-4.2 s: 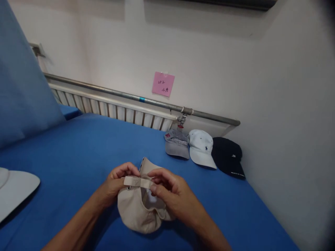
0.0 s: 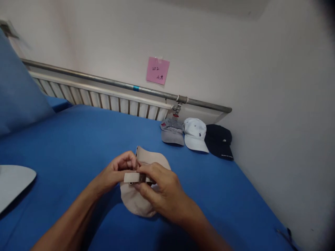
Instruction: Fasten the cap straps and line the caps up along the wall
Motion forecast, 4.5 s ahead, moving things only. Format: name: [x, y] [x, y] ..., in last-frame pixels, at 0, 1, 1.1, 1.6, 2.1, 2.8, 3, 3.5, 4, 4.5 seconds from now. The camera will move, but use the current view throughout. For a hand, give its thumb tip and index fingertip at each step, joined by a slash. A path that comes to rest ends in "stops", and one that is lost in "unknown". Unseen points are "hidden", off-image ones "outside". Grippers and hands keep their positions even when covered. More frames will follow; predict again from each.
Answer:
left hand: [135, 174]/[132, 168] [129, 188]/[121, 194] [129, 189]/[121, 195] [124, 187]/[118, 193] [129, 188]/[133, 173] [135, 185]/[124, 185] [134, 189]/[125, 188] [133, 191]/[123, 191] [132, 193]/[121, 191] [127, 192]/[130, 179]
right hand: [136, 184]/[132, 175] [136, 189]/[133, 186] [137, 189]/[134, 186] [143, 185]/[139, 183] [149, 183]/[142, 178] [142, 187]/[143, 178] [141, 188]/[142, 186] [137, 191]/[147, 189] [137, 189]/[147, 189] [141, 179]/[147, 180]

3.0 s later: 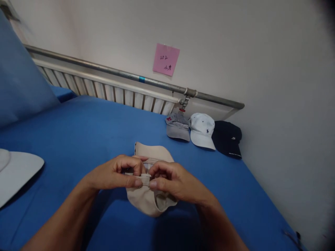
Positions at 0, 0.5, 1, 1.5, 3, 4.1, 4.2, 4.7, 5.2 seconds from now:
left hand: [142, 184]/[132, 182] [141, 187]/[130, 185] [139, 188]/[128, 185] [135, 186]/[137, 173] [141, 183]/[152, 176] [147, 173]/[149, 159] [148, 173]/[150, 160] [148, 171]/[147, 161] [147, 170]/[146, 160]
right hand: [148, 184]/[149, 181] [144, 186]/[155, 185] [145, 184]/[155, 185] [148, 174]/[155, 176] [153, 170]/[154, 170] [160, 171]/[155, 178] [159, 174]/[155, 177] [151, 167]/[154, 168] [153, 174]/[154, 170]

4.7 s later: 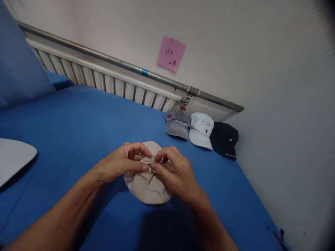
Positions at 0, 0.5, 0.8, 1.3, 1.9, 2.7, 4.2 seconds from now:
left hand: [149, 167]/[149, 157] [148, 166]/[147, 156] [148, 164]/[142, 157] [148, 166]/[140, 159] [147, 164]/[140, 159] [137, 165]/[143, 159] [150, 177]/[153, 175]
right hand: [153, 164]/[156, 165] [155, 171]/[156, 167] [155, 169]/[156, 170] [159, 166]/[159, 169] [152, 169]/[152, 161] [155, 172]/[154, 169] [154, 172]/[153, 176]

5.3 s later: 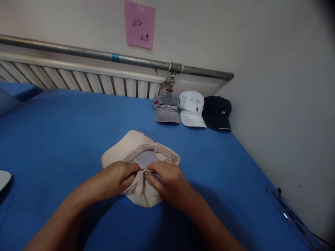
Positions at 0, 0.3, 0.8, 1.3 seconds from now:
beige baseball cap: [142, 165] [142, 164] [144, 168] [143, 174]
left hand: [137, 174]/[139, 181] [135, 172]/[136, 179] [146, 180]/[145, 171] [141, 186]/[145, 188]
right hand: [147, 174]/[147, 174] [148, 173]/[150, 175] [157, 172]/[157, 170] [154, 181]/[154, 177]

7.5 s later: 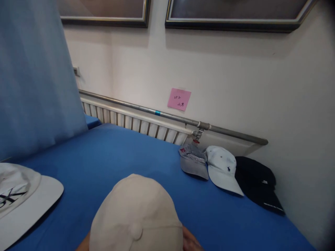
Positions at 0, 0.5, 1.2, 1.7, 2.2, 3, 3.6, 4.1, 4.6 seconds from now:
beige baseball cap: hidden [151, 223] [185, 209] [175, 215] [176, 212] [177, 211] [174, 213] [171, 214] [170, 212]

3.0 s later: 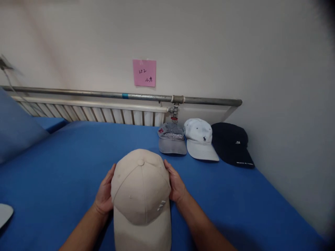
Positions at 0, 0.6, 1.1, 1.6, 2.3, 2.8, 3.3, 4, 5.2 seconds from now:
beige baseball cap: [141, 199] [144, 200] [140, 202] [140, 200] [145, 194] [145, 193] [143, 192] [143, 193] [140, 195]
left hand: [118, 170]/[126, 168] [122, 168]/[128, 167] [120, 173]/[122, 171] [121, 169]/[125, 167] [127, 171]/[131, 169] [122, 173]/[126, 169] [126, 175]/[126, 170] [125, 180]/[125, 170] [123, 180]/[125, 173]
right hand: [161, 160]/[152, 166] [161, 161]/[156, 164] [161, 162]/[154, 163] [160, 162]/[157, 163] [165, 161]/[162, 159] stops

